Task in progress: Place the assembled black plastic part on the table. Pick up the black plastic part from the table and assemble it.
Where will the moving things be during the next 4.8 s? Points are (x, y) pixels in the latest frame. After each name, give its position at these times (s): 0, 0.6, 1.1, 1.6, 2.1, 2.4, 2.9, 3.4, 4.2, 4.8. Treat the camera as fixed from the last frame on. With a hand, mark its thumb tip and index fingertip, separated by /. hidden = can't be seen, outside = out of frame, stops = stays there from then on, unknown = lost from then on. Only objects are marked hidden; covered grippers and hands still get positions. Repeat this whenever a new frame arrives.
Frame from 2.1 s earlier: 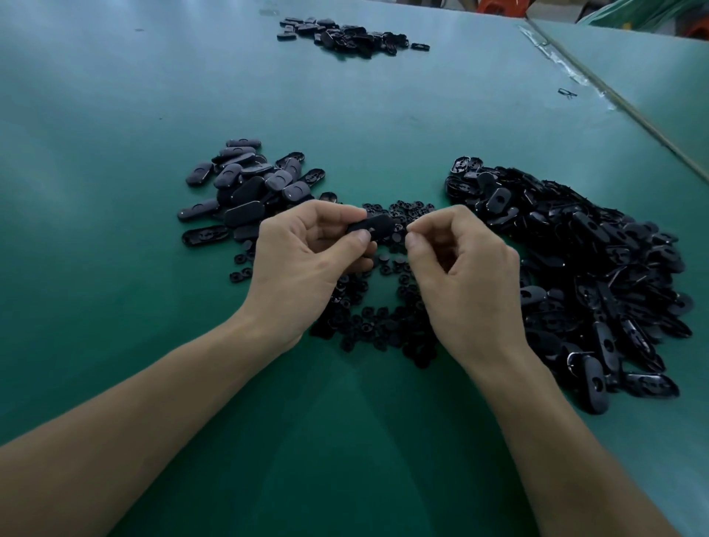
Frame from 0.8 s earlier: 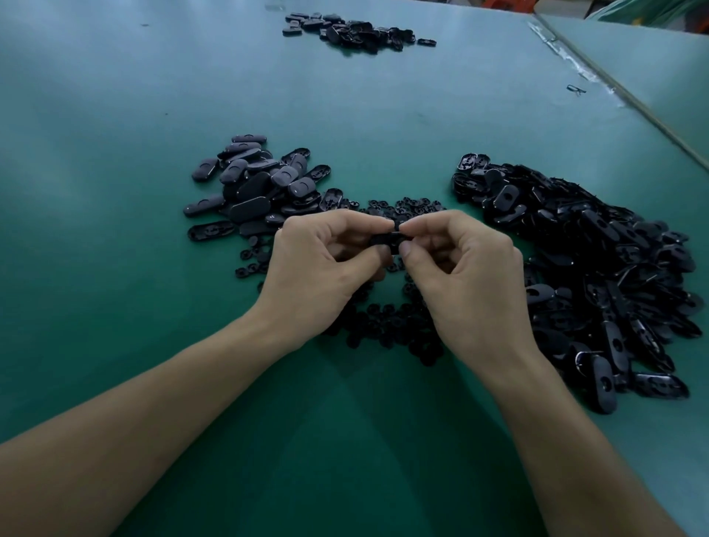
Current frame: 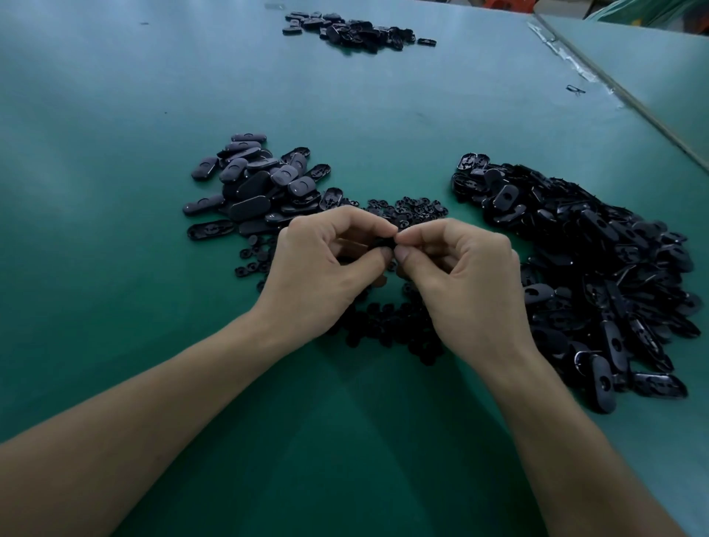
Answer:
black oval plastic shell: (383, 244) (389, 240) (390, 243) (390, 247) (358, 202) hidden hidden hidden hidden hidden
black oval plastic shell: hidden hidden hidden hidden hidden hidden hidden hidden (438, 214) (392, 229)
left hand: (388, 252)/(394, 235) (391, 252)/(392, 230) (393, 257)/(396, 235) (392, 260)/(392, 242) (349, 220)/(359, 202) (342, 219)/(278, 167) (344, 222)/(278, 151) (351, 216)/(324, 150) (354, 197)/(359, 198) (375, 223)/(381, 216)
right hand: (396, 248)/(390, 241) (399, 252)/(396, 231) (400, 250)/(400, 249) (402, 253)/(400, 248) (483, 218)/(481, 174) (493, 221)/(486, 202) (522, 189)/(509, 174) (508, 189)/(506, 187) (455, 212)/(448, 216) (395, 236)/(394, 230)

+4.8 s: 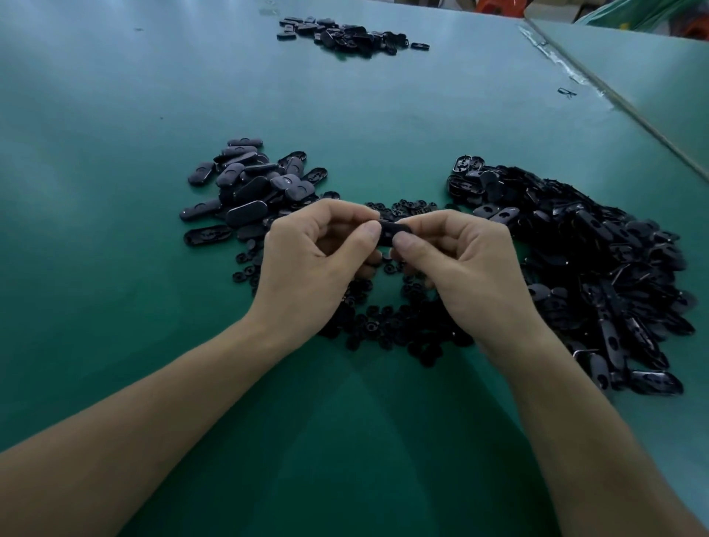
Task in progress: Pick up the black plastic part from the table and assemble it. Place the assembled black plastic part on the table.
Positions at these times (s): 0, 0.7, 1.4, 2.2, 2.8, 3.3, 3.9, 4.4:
black oval plastic shell: (391, 231) (370, 223) (372, 223) (385, 237) (379, 234) (382, 241) (379, 244) (286, 183)
left hand: (374, 226)/(379, 219) (359, 220)/(363, 203) (364, 229)/(366, 212) (385, 249)/(392, 226) (383, 242)/(388, 222) (391, 253)/(391, 223) (389, 254)/(387, 230) (318, 205)/(286, 169)
right hand: (394, 238)/(393, 232) (392, 246)/(393, 251) (416, 230)/(408, 224) (391, 243)/(392, 237) (390, 244)/(385, 223) (394, 252)/(397, 241) (393, 250)/(394, 245) (504, 231)/(496, 194)

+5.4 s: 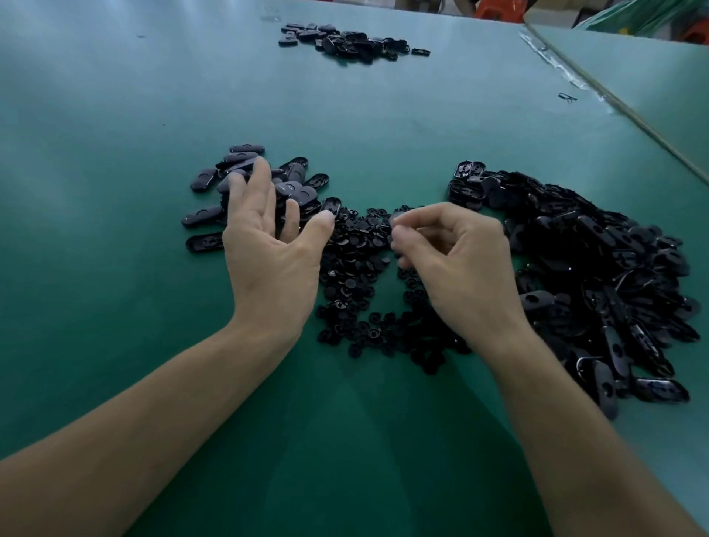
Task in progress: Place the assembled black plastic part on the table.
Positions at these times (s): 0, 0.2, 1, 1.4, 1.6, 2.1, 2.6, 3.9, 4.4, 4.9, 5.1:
black oval plastic shell: (400, 224) (394, 233) (375, 227) (370, 221) (362, 218) (374, 229) (381, 234) (368, 239) (385, 244) stops
left hand: (324, 218)/(256, 171) (323, 206)/(267, 157) (357, 224)/(361, 214) (354, 220)/(358, 206) (350, 221)/(354, 207) (365, 233)/(369, 215) (374, 240)/(378, 220) (382, 247)/(384, 228) (390, 255)/(393, 227) (392, 261)/(393, 233) (394, 259)/(393, 233)
right hand: (396, 227)/(392, 225) (394, 244)/(399, 226) (389, 254)/(390, 236) (377, 261)/(377, 255) (380, 258)/(379, 257) (405, 235)/(401, 215) (400, 235)/(402, 229) (389, 248)/(377, 233) (393, 256)/(400, 242) (394, 256)/(398, 249) (397, 254)/(400, 250)

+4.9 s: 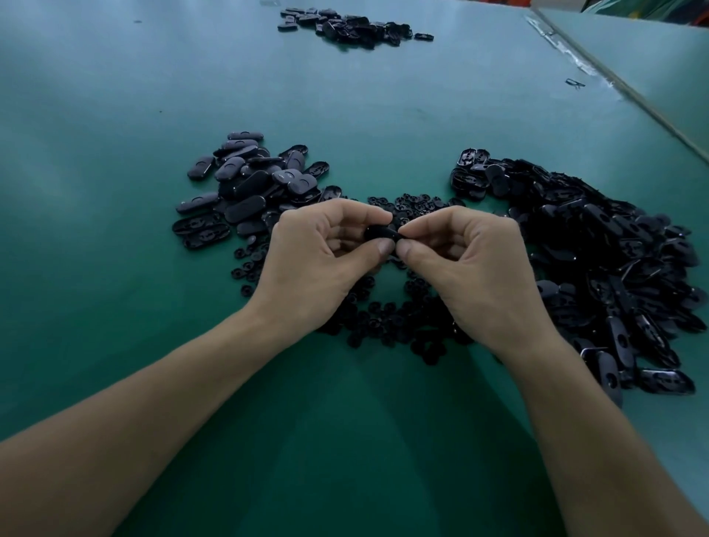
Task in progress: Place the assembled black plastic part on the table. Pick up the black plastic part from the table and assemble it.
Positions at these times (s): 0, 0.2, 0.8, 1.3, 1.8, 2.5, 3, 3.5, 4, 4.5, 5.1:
black oval plastic shell: (382, 233) (384, 233) (325, 189) hidden hidden hidden hidden hidden hidden hidden hidden
black oval plastic shell: hidden hidden hidden hidden (489, 227) (484, 227) (456, 230) (391, 229) (377, 219) (370, 211) (380, 222)
left hand: (392, 248)/(393, 218) (394, 246)/(393, 218) (320, 198)/(330, 180) (323, 215)/(264, 158) (326, 211)/(259, 134) (366, 228)/(375, 222) (371, 223)/(375, 211) (390, 234)/(391, 211) (367, 217)/(367, 209) (359, 214)/(363, 198) (371, 229)/(376, 211)
right hand: (395, 242)/(398, 235) (397, 240)/(400, 236) (461, 227)/(460, 200) (491, 230)/(481, 212) (497, 237)/(481, 210) (485, 229)/(483, 220) (466, 222)/(457, 212) (396, 241)/(391, 214) (395, 245)/(396, 230) (412, 215)/(407, 226) (412, 223)/(409, 218)

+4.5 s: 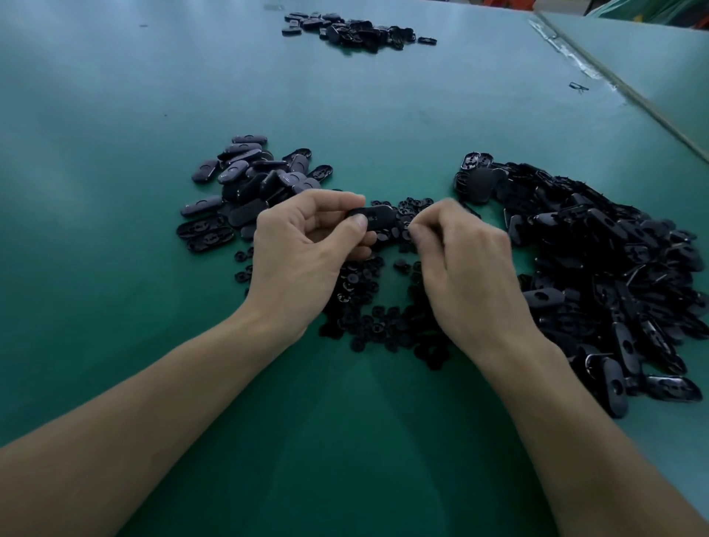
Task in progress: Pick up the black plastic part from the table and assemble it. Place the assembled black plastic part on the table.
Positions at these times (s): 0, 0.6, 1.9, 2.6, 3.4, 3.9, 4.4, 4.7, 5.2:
black oval plastic shell: (372, 217) (383, 228) (370, 231) (386, 235) (384, 243) (330, 188) (295, 194) (274, 197) (274, 197)
black oval plastic shell: hidden hidden hidden hidden hidden (487, 237) (480, 235) (435, 222) (394, 233)
left hand: (362, 219)/(366, 204) (374, 235)/(378, 217) (377, 241)/(387, 218) (393, 249)/(388, 219) (389, 254)/(385, 234) (342, 208)/(328, 172) (337, 212)/(249, 130) (360, 214)/(357, 192) (381, 233)/(385, 216)
right hand: (415, 221)/(409, 232) (414, 229)/(411, 224) (391, 237)/(379, 219) (399, 244)/(398, 230) (395, 250)/(394, 241) (485, 234)/(500, 218) (494, 230)/(487, 234) (448, 214)/(434, 215) (406, 237)/(407, 226)

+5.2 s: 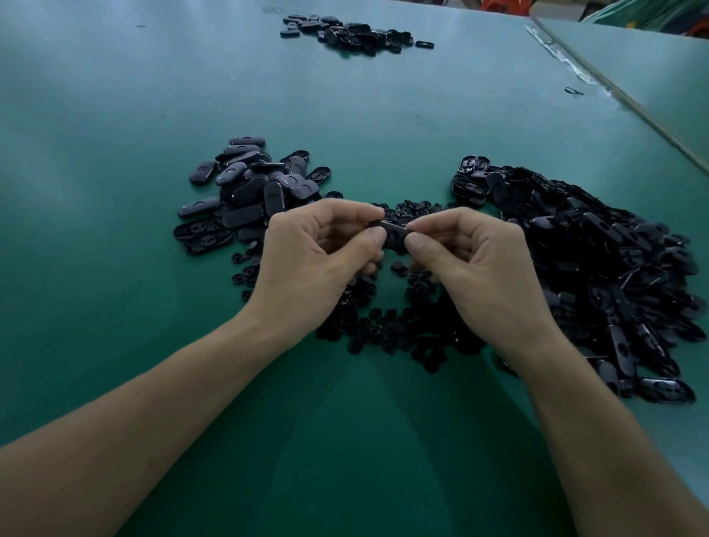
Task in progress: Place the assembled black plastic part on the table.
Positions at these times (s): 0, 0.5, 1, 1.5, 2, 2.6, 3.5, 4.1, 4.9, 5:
black oval plastic shell: (393, 235) (367, 223) (377, 212) (384, 229) (391, 233) (368, 225) (384, 232) (382, 233) hidden hidden
left hand: (381, 235)/(384, 218) (381, 231)/(380, 199) (374, 227)/(380, 191) (382, 242)/(386, 219) (386, 248)/(394, 220) (382, 233)/(385, 214) (391, 245)/(390, 216) (386, 245)/(387, 215) (320, 204)/(257, 165) (325, 210)/(246, 165)
right hand: (405, 240)/(406, 228) (409, 244)/(402, 235) (401, 247)/(396, 246) (399, 233)/(399, 222) (396, 238)/(397, 232) (385, 237)/(378, 220) (394, 246)/(398, 235) (395, 240)/(398, 239) (468, 230)/(449, 207) (468, 226)/(455, 212)

